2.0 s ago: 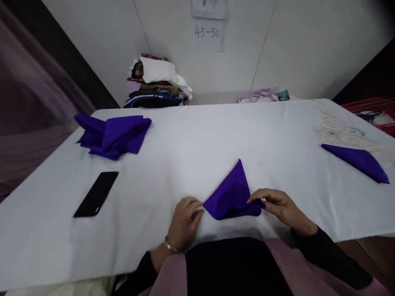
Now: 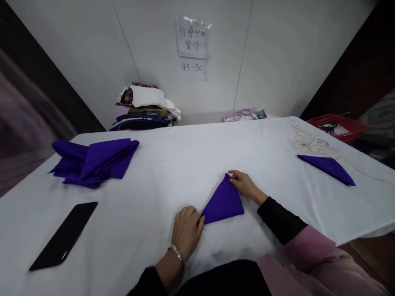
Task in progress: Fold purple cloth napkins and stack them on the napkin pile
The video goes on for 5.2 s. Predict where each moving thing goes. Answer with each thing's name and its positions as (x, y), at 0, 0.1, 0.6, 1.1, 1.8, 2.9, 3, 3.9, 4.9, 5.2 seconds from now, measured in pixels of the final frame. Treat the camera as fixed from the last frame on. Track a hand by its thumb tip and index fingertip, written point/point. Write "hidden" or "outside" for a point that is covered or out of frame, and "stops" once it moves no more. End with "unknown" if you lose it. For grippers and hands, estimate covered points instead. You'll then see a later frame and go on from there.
purple cloth napkin: (225, 202) (225, 202) (224, 202) (224, 201) (224, 201) (206, 197) (205, 198) (200, 198) stops
left hand: (203, 216)/(201, 224) (203, 216)/(201, 224) (204, 217)/(200, 224) (203, 216)/(201, 220) (203, 216)/(203, 218) (184, 217)/(190, 212) (181, 218)/(185, 215) (231, 216)/(230, 192) (178, 217)/(180, 218) (174, 217)/(178, 216)
right hand: (231, 180)/(226, 174) (231, 180)/(226, 174) (230, 180)/(226, 172) (228, 177)/(227, 173) (228, 178)/(226, 178) (233, 202)/(228, 204) (233, 202)/(228, 204) (217, 207)/(212, 186) (208, 203)/(205, 186) (207, 204)/(205, 187)

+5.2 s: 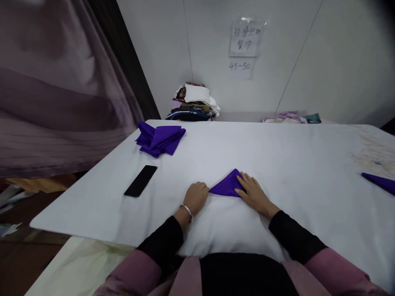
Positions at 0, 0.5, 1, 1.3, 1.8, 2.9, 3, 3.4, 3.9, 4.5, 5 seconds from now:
purple cloth napkin: (230, 186) (231, 186) (231, 186) (233, 184) (235, 185) (236, 177) (235, 178) (236, 180) (238, 182) stops
left hand: (207, 192)/(209, 192) (217, 197)/(218, 185) (229, 204)/(224, 188) (230, 177)/(230, 172) (234, 170)/(237, 165) (235, 166)/(236, 166) (235, 166)/(236, 164) (235, 169)/(236, 164) (230, 184)/(236, 181) (242, 186)/(238, 170) (240, 189)/(242, 174)
right hand: (236, 190)/(236, 176) (234, 191)/(236, 177) (233, 190)/(236, 176) (234, 190)/(235, 175) (241, 184)/(242, 170) (237, 183)/(238, 173) (237, 183)/(238, 173) (237, 183)/(239, 176) (241, 184)/(242, 172) (257, 208)/(261, 186) (233, 190)/(235, 170)

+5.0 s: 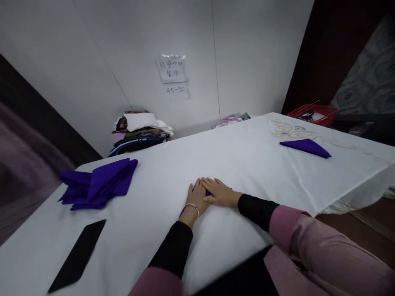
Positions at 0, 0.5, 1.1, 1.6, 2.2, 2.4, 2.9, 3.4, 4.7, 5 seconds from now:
right hand: (201, 201)/(198, 180) (220, 205)/(215, 184) (196, 200)/(195, 180) (230, 180)/(228, 175) (230, 189)/(224, 188) (232, 188)/(227, 190) (230, 190)/(231, 192) (218, 190)/(214, 177) (213, 202)/(210, 183) (213, 201)/(211, 183)

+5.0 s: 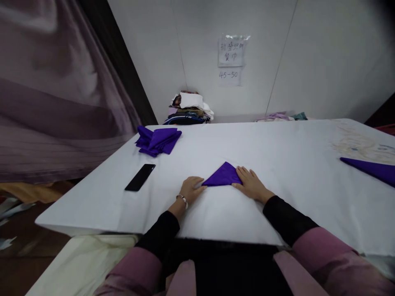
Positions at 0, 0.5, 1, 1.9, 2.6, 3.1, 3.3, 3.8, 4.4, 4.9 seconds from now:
left hand: (204, 185)/(203, 180) (203, 183)/(204, 185) (225, 179)/(225, 168) (232, 183)/(233, 168) (236, 183)/(230, 168) (239, 174)/(234, 165) (240, 176)/(235, 165) (235, 178)/(237, 165) (234, 177)/(236, 165) (224, 172)/(221, 163)

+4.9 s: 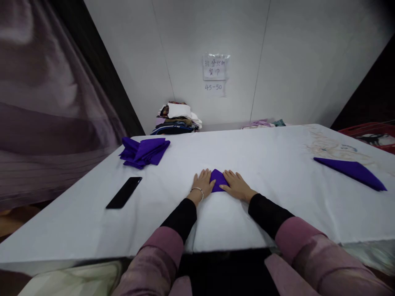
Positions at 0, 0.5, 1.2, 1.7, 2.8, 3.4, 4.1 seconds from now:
left hand: (214, 180)/(211, 171) (195, 179)/(193, 173) (224, 185)/(218, 174) stops

